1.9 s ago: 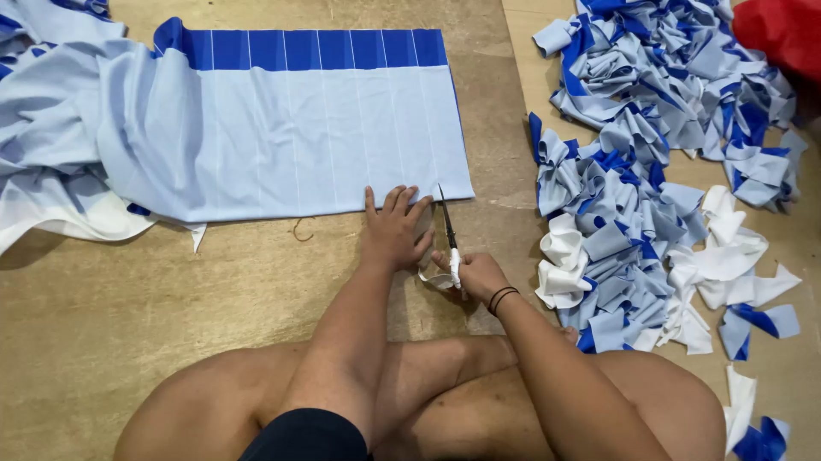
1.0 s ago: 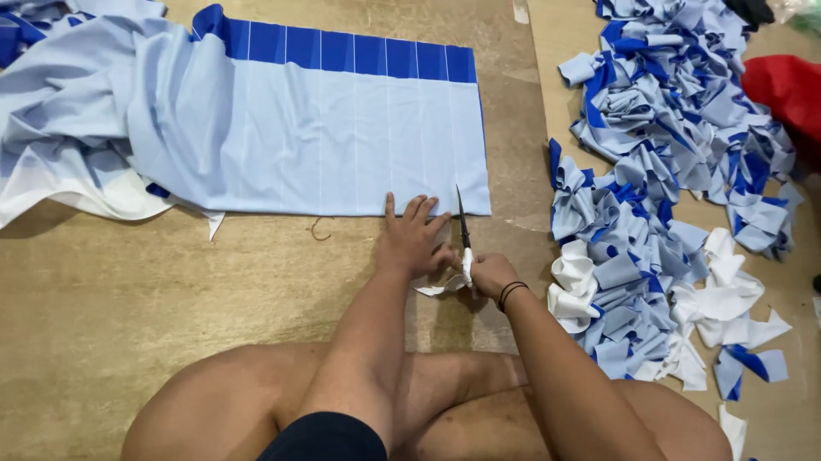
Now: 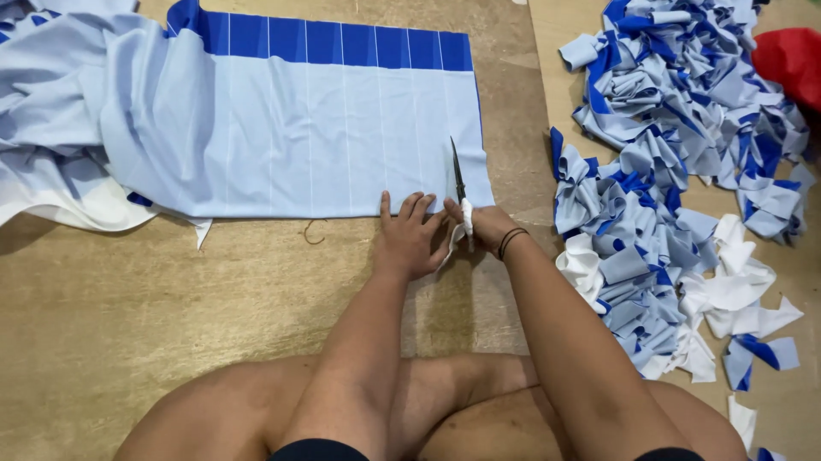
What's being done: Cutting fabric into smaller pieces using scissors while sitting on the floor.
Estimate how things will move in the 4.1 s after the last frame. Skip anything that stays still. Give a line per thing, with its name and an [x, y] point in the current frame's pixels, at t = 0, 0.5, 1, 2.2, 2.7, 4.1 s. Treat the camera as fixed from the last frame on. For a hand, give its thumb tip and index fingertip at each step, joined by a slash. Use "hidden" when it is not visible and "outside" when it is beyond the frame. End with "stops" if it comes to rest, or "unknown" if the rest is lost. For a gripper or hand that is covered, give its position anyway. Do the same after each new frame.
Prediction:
white-handled scissors: [463, 199] [460, 175] [457, 159] [453, 114] [452, 102] [473, 84]
light blue fabric sheet with dark blue band: [298, 128] [301, 121] [295, 120] [281, 119] stops
right hand: [446, 200]/[454, 227] [439, 179]/[455, 211] [435, 166]/[450, 188] [430, 125]/[452, 146] [429, 112]/[450, 130] [448, 81]/[466, 107]

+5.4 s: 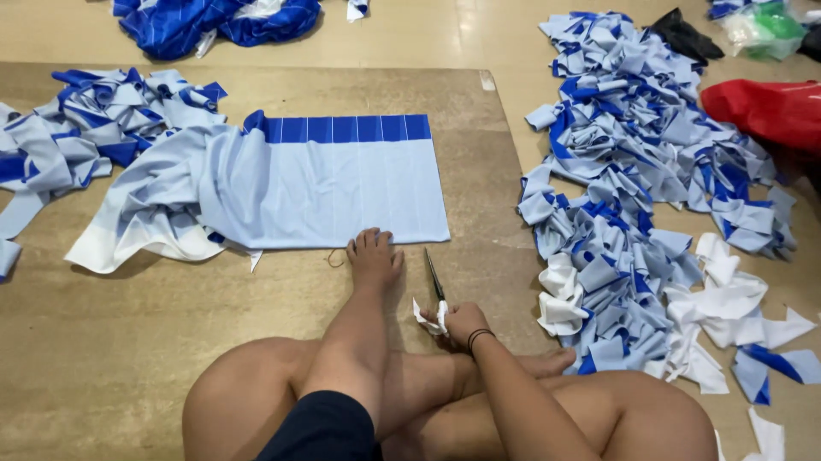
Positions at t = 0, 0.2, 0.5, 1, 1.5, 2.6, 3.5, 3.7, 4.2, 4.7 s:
white-handled scissors: [441, 300] [441, 294] [434, 285] [430, 264] [433, 261] [430, 224] [425, 202] [425, 206] [420, 181] [419, 171]
light blue fabric sheet with dark blue band: [308, 190] [315, 186] [313, 187] [306, 175] [307, 174] [303, 174] [299, 179] stops
left hand: [400, 254]/[387, 233] [399, 250]/[389, 235] [397, 244]/[387, 229] [410, 245]/[408, 221] [412, 245]/[409, 225] stops
right hand: [420, 314]/[443, 330] [419, 304]/[437, 326] [416, 292]/[434, 315] [414, 267]/[428, 294] [415, 269]/[434, 293] [415, 232]/[434, 257] [407, 210]/[428, 233] [407, 212]/[428, 234] [404, 186]/[424, 210] [402, 175]/[420, 194]

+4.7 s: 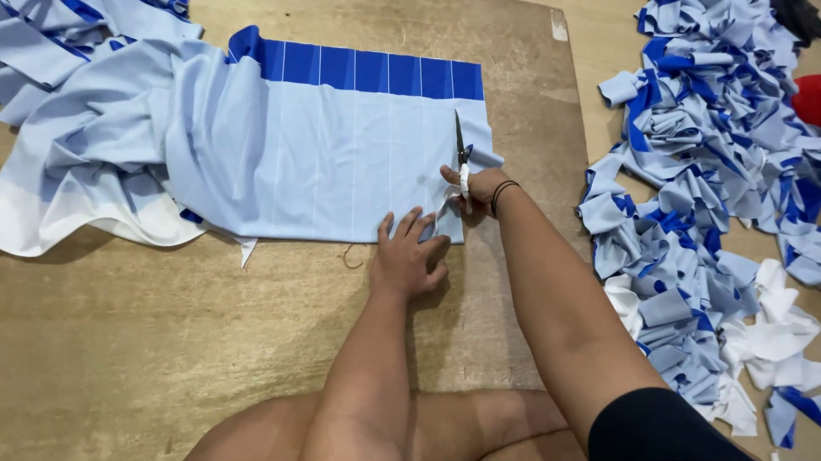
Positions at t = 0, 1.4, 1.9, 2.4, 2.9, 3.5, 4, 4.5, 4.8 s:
white-handled scissors: [463, 163] [462, 120] [464, 107] [540, 144] [539, 315] [481, 343] [492, 342] stops
light blue fabric sheet with dark blue band: [301, 150] [305, 160] [305, 157] [299, 153] [300, 170] [286, 172] [291, 158] [286, 162] [284, 161]
cut blue fabric strip: hidden hidden hidden [562, 130] [583, 280] [567, 292] stops
left hand: [441, 268]/[443, 241] [446, 273]/[447, 251] [448, 271]/[450, 248] [448, 274]/[450, 251] [453, 290]/[456, 256] [394, 237]/[388, 183] [399, 251]/[368, 178] stops
right hand: [442, 166]/[456, 190] [434, 132]/[455, 152] [441, 116]/[457, 129] [516, 141]/[527, 164] [515, 314]/[525, 345] [457, 346]/[462, 369] [468, 340]/[472, 366] stops

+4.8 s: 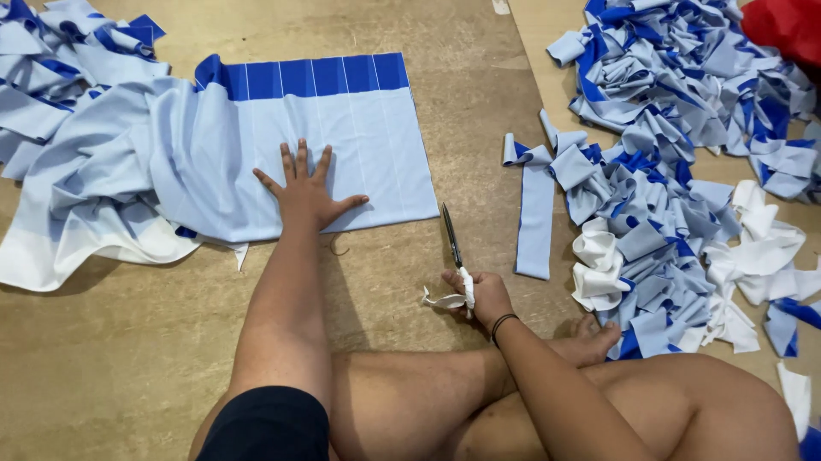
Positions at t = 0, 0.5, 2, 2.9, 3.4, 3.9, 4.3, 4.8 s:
white-handled scissors: [460, 266] [440, 254] [439, 297] [410, 337] stops
light blue fabric sheet with dark blue band: [269, 158] [258, 141] [259, 157] stops
cut blue fabric strip: [535, 211] [535, 211] [535, 211] [520, 261] [605, 269] [652, 284] [666, 273] [614, 267]
pile of blue fabric scraps: [649, 239] [649, 239] [649, 239] [630, 245] [673, 278] [688, 311] [689, 307] [680, 259]
crumpled white fabric scrap: [597, 264] [597, 264] [597, 264] [597, 264] [597, 264] [597, 264] [608, 294] [589, 204]
left hand: [370, 203]/[329, 147] [370, 207]/[359, 166] [472, 289]/[454, 226] [419, 316]/[406, 266] [403, 315]/[387, 261] [401, 312]/[383, 260] [395, 316]/[379, 265] [385, 336]/[370, 284]
right hand: [444, 269]/[454, 293] [423, 262]/[434, 285] [436, 305]/[444, 298] [509, 292]/[496, 232] [605, 266]/[611, 235] [655, 293]/[660, 267] [648, 279]/[717, 281] [638, 190]/[684, 185]

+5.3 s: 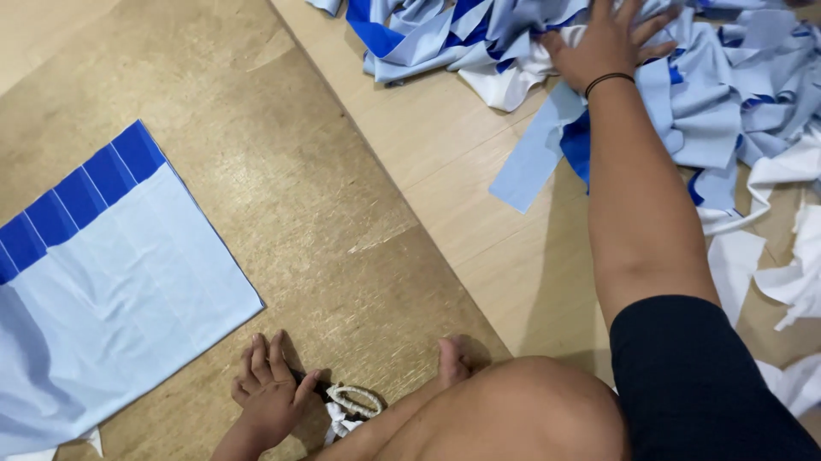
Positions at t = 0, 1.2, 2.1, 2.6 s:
light blue fabric sheet with dark blue band: [103, 288] [103, 288] [62, 297] [77, 280]
pile of blue fabric scraps: [686, 83] [521, 198] stops
crumpled white fabric scrap: [511, 77] [527, 63] stops
left hand: [316, 376]/[279, 333] [317, 341]/[279, 296] [251, 339]/[246, 313] [188, 311]/[177, 298]
right hand: [551, 39]/outside [409, 281]/[443, 208] [224, 295]/[229, 291] [215, 284]/[220, 276]

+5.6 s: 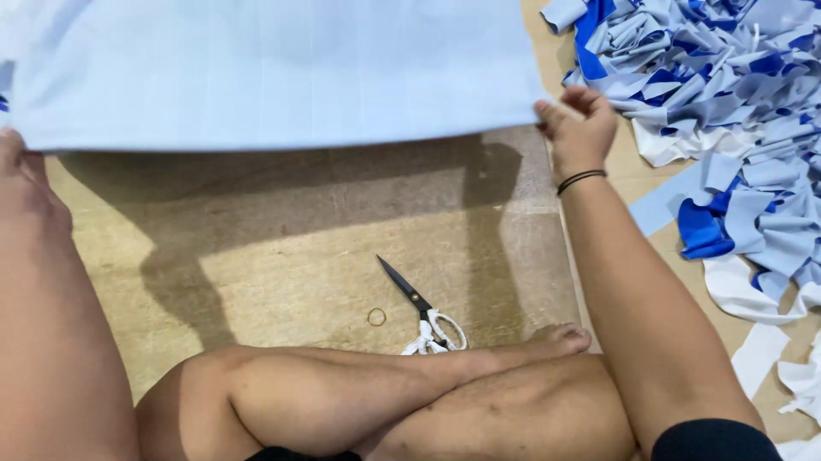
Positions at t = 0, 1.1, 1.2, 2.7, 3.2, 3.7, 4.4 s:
light blue fabric sheet with dark blue band: [282, 64] [280, 106] [286, 116] [294, 35] [264, 147] [238, 169] [233, 176]
left hand: [122, 162]/[119, 153] [78, 182]/[117, 169] [57, 158]/[99, 135] [603, 330]/[602, 331] [433, 305]/[441, 293] outside outside
right hand: [541, 102]/[566, 92] [525, 157]/[529, 157] [552, 141]/[553, 142] outside [554, 147]/[568, 134] [531, 161]/[542, 158] [530, 162]/[540, 165]

